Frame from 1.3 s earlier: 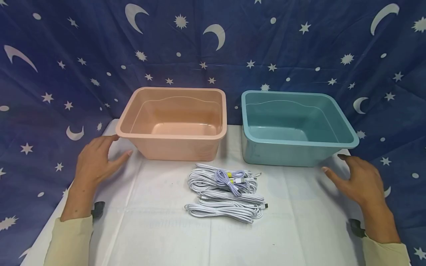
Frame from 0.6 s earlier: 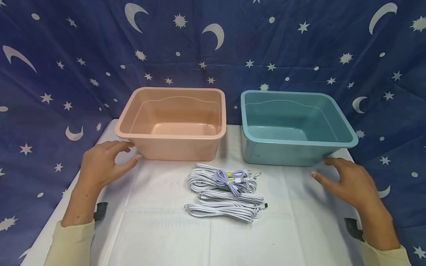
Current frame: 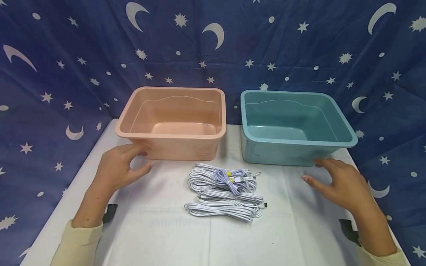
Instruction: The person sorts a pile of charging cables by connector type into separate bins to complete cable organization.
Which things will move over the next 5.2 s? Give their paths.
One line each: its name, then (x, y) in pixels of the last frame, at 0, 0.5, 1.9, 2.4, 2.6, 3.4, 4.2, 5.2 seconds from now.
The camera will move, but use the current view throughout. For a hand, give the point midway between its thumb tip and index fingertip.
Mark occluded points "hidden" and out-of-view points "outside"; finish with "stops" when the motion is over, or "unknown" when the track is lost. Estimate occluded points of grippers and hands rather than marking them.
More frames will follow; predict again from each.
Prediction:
small purple coiled cable: (228, 183) (228, 183) (228, 183) (227, 181) (227, 181) (227, 177) (219, 152) (198, 128)
left hand: (150, 158) (153, 153) (153, 135) stops
right hand: (307, 170) (292, 175) (226, 181) (223, 180) (224, 180) (224, 175) (216, 153) (196, 127)

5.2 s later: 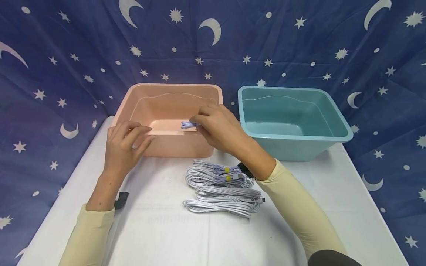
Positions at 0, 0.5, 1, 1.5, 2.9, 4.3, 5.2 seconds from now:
purple coiled cable with yellow tie: (229, 178) (229, 178) (229, 178) (229, 178) (228, 178) (227, 169) (219, 143)
right hand: (194, 125) (192, 125) (198, 127) (212, 139) (230, 179) (226, 169) (218, 146)

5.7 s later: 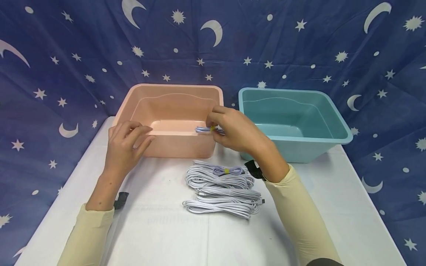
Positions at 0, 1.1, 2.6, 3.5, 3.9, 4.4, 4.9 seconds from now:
purple coiled cable with yellow tie: (212, 130) (198, 123) hidden hidden hidden hidden hidden
right hand: (211, 130) (197, 124) (209, 134) (222, 156) (221, 162) (223, 167) (227, 171)

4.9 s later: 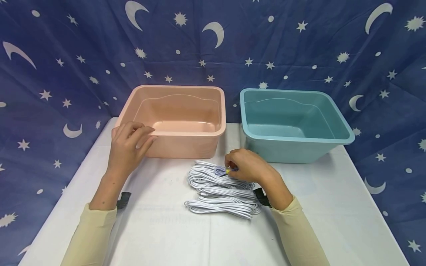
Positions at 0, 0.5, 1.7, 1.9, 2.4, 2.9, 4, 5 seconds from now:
purple coiled cable with yellow tie: (228, 171) (228, 171) (224, 160) (223, 159) (219, 152) (212, 138) (199, 122) (198, 131)
right hand: (228, 171) (229, 171) (225, 161) (224, 159) (220, 153) (214, 139) (199, 123) (202, 125)

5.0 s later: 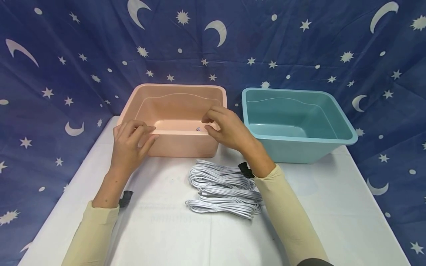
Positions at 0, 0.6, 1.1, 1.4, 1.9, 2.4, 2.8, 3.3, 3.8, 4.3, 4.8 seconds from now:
left hand: (155, 132) (155, 133) (155, 133) (155, 133) (155, 132) (158, 131) (175, 132) (201, 133) (229, 139) (242, 139) (253, 137)
right hand: (204, 125) (211, 131) (217, 140) (222, 143) (228, 151) (229, 159) (230, 166) (224, 182) (221, 195) (221, 208) (221, 210)

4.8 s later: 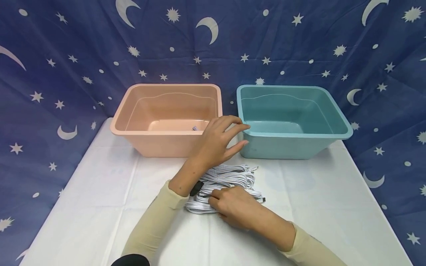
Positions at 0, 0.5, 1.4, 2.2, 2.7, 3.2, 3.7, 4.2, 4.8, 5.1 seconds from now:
white bundled cable: (221, 207) (222, 210) (226, 214) (234, 203) (242, 190) (253, 173) (271, 153) (283, 135) (289, 128) (288, 128)
right hand: (218, 209) (218, 211) (229, 210) (239, 201) (247, 189) (257, 173) (275, 152) (287, 134) (291, 127) (291, 127)

